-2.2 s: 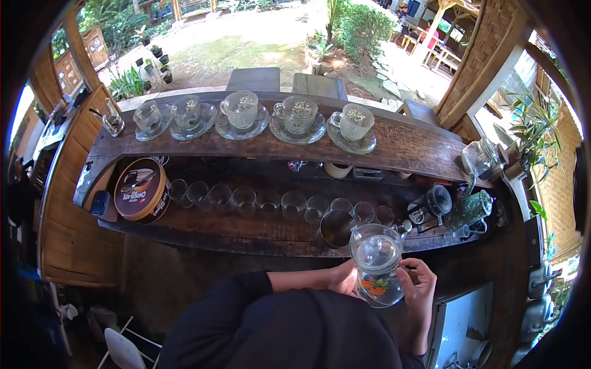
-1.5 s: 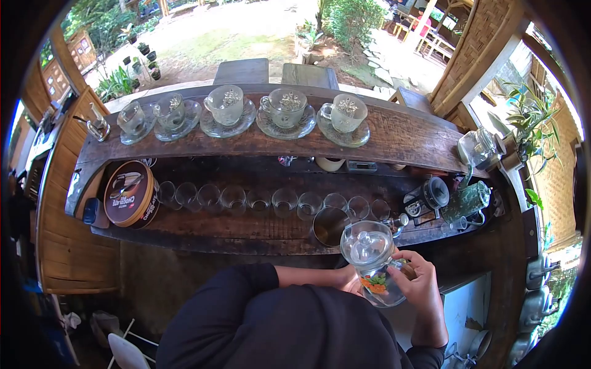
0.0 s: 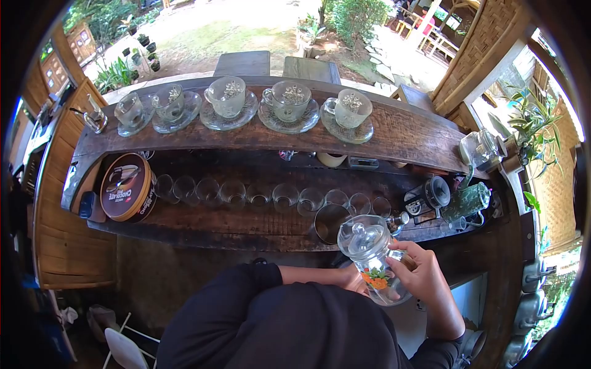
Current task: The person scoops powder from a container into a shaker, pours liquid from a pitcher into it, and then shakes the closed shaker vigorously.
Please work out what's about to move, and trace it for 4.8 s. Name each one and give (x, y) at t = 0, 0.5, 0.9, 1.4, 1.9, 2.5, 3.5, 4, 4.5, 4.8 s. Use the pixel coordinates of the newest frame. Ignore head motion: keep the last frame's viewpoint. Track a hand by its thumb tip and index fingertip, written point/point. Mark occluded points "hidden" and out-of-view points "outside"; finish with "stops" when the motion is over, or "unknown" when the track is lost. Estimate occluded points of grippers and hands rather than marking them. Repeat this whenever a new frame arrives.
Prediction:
glass pitcher with orange print: (374, 258) (372, 259) (372, 260) (372, 261) (370, 262) (370, 264) (383, 264) (462, 254) (459, 223) (459, 215)
left hand: (379, 255)/(398, 277) (379, 257)/(396, 279) (379, 255)/(397, 276) (379, 257)/(396, 278) (377, 256)/(397, 279) (377, 257)/(396, 280) (349, 253)/(350, 255) (422, 269)/(424, 248) (431, 245)/(430, 229) (436, 244)/(429, 225)
right hand: (390, 263)/(393, 249) (389, 263)/(392, 249) (389, 264)/(392, 250) (389, 265)/(391, 253) (387, 264)/(390, 250) (386, 266)/(390, 250) (421, 276)/(419, 278) (471, 273)/(468, 282) (468, 236)/(465, 247) (466, 228)/(463, 240)

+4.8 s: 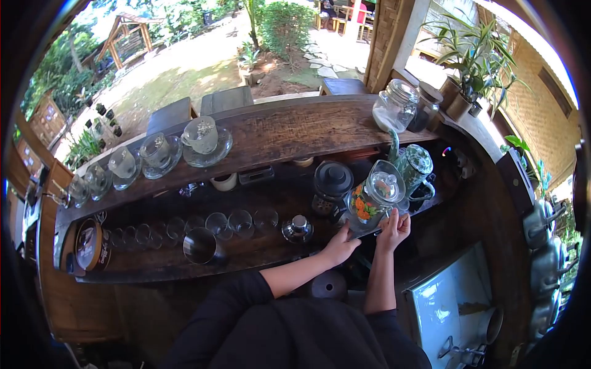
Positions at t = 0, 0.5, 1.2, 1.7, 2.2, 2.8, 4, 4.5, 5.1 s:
glass pitcher with orange print: (375, 196) (372, 179) stops
steel cocktail shaker cup: (200, 246) (200, 246) (202, 248) (204, 248) (163, 265) (143, 264) (177, 257) (160, 245) (162, 248)
steel cocktail shaker lid: (298, 229) (298, 229) (294, 230) (307, 232) (174, 238) (150, 228) (194, 203) (205, 221) (195, 216)
left hand: (359, 240)/(350, 219) (358, 240)/(353, 218) (204, 277)/(188, 252) (213, 270)/(196, 242) (181, 283)/(166, 249) (152, 285)/(148, 253) (164, 251)/(191, 253) (152, 238)/(164, 234) (158, 238)/(173, 236)
right hand: (396, 209)/(397, 225) (393, 190)/(395, 205) (281, 248)/(293, 228) (283, 246)/(321, 225) (162, 269)/(149, 224) (129, 259)/(128, 212) (164, 221)/(183, 183) (157, 263)/(178, 198) (154, 262)/(151, 204)

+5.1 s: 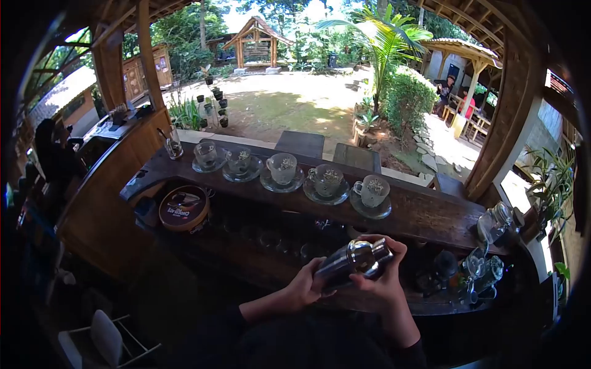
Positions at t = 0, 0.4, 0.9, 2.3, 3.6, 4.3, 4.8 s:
steel cocktail shaker cup: (335, 268) (395, 269) (444, 238) (287, 220) (198, 214) (192, 235) (210, 245)
steel cocktail shaker lid: (371, 256) (429, 321) (474, 249) (292, 221) (187, 252) (192, 245) (212, 298)
left hand: (322, 257)/(335, 262) (377, 235)/(392, 222) (434, 215)/(445, 233) (293, 196)/(318, 194) (193, 215)/(210, 211) (196, 216)/(211, 202) (214, 204)/(239, 202)
right hand: (350, 280)/(388, 238) (412, 297)/(451, 284) (465, 256)/(499, 255) (274, 265)/(265, 248) (187, 285)/(163, 276) (196, 268)/(170, 259) (210, 326)/(183, 332)

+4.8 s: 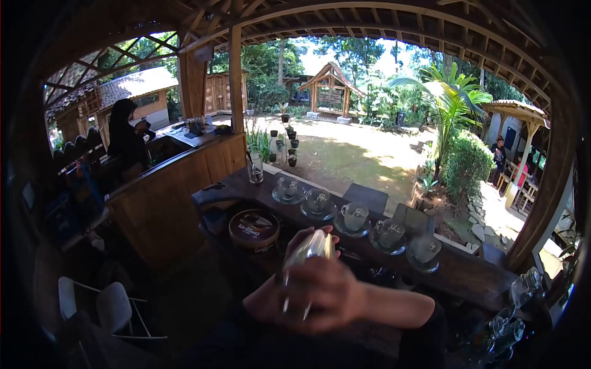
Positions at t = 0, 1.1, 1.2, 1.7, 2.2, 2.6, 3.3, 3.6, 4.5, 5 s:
steel cocktail shaker cup: (310, 256) (295, 285) (295, 257) (307, 239) (311, 259) (334, 255) (473, 356) (491, 336) (493, 327) (488, 309)
steel cocktail shaker lid: (296, 297) (289, 340) (284, 286) (312, 251) (295, 317) (318, 306) outside outside (501, 368) (508, 336)
left hand: (310, 228)/(331, 231) (297, 243)/(312, 249) (304, 239)/(316, 244) (310, 236)/(326, 230) (310, 227)/(333, 228) (334, 223)/(352, 229) (501, 291)/(505, 307) (498, 296)/(502, 313) (505, 292)/(505, 304) (492, 284)/(494, 298)
right hand: (300, 313)/(284, 310) (295, 341)/(276, 351) (292, 301)/(278, 299) (307, 267)/(305, 256) (304, 322)/(293, 329) (325, 316)/(313, 328) outside/(514, 365) unknown

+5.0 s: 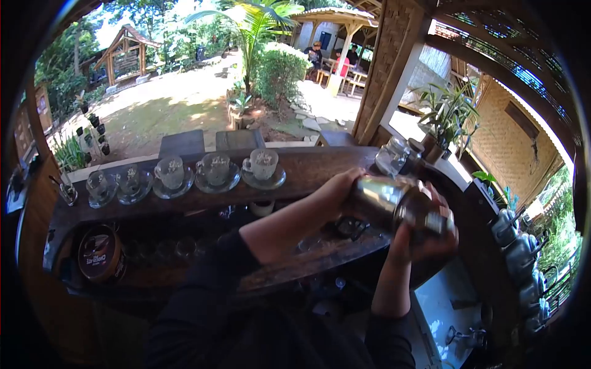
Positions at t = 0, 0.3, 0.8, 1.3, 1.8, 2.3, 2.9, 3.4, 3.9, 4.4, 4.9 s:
steel cocktail shaker cup: (377, 199) (376, 192) (412, 219) (416, 224) (373, 176) (368, 185) (372, 180) (364, 180) (394, 222) (385, 208) (334, 196)
steel cocktail shaker lid: (423, 216) (421, 196) (438, 270) (436, 282) (396, 183) (393, 214) (393, 203) (395, 180) (409, 290) (389, 267) (362, 210)
left hand: (362, 171)/(373, 182) (365, 176)/(377, 187) (401, 174)/(409, 183) (404, 173)/(412, 185) (364, 162)/(375, 170) (349, 152)/(363, 160) (362, 147)/(377, 158) (360, 166)/(365, 172) (373, 165)/(388, 179) (372, 163)/(386, 174) (323, 167)/(340, 174)
right hand: (397, 222)/(449, 220) (400, 208)/(445, 205) (403, 260)/(443, 264) (422, 213)/(461, 208) (386, 198)/(423, 177) (380, 239)/(409, 229) (384, 221)/(430, 223) (389, 193)/(421, 179) (395, 267)/(447, 268) (379, 275)/(411, 294) (349, 234)/(393, 225)

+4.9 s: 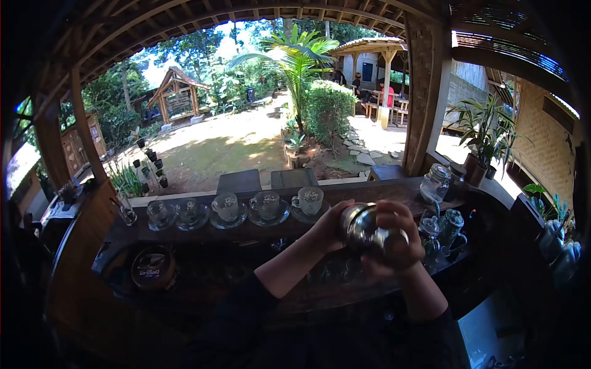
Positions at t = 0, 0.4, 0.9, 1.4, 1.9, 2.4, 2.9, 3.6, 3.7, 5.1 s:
steel cocktail shaker cup: (356, 224) (300, 227) (210, 227) (192, 275) (188, 273) (183, 254) (182, 240) (195, 262) (187, 247) (200, 285)
steel cocktail shaker lid: (381, 236) (318, 254) (220, 231) (194, 285) (204, 332) (188, 303) (194, 244) (207, 311) (197, 254) (220, 354)
left hand: (352, 200)/(369, 205) (296, 202)/(316, 202) (220, 225)/(232, 220) (197, 239)/(206, 233) (180, 238)/(192, 236) (177, 242)/(193, 230) (195, 238)/(208, 231) (189, 240)/(206, 235) (191, 248)/(200, 247) (182, 250)/(200, 243)
right hand: (361, 255)/(391, 244) (302, 271)/(310, 268) (211, 256)/(199, 239) (191, 297)/(175, 294) (217, 347)/(208, 363) (198, 314)/(186, 321) (183, 271)/(169, 256) (218, 321)/(203, 322) (208, 295)/(193, 286) (218, 347)/(209, 360)

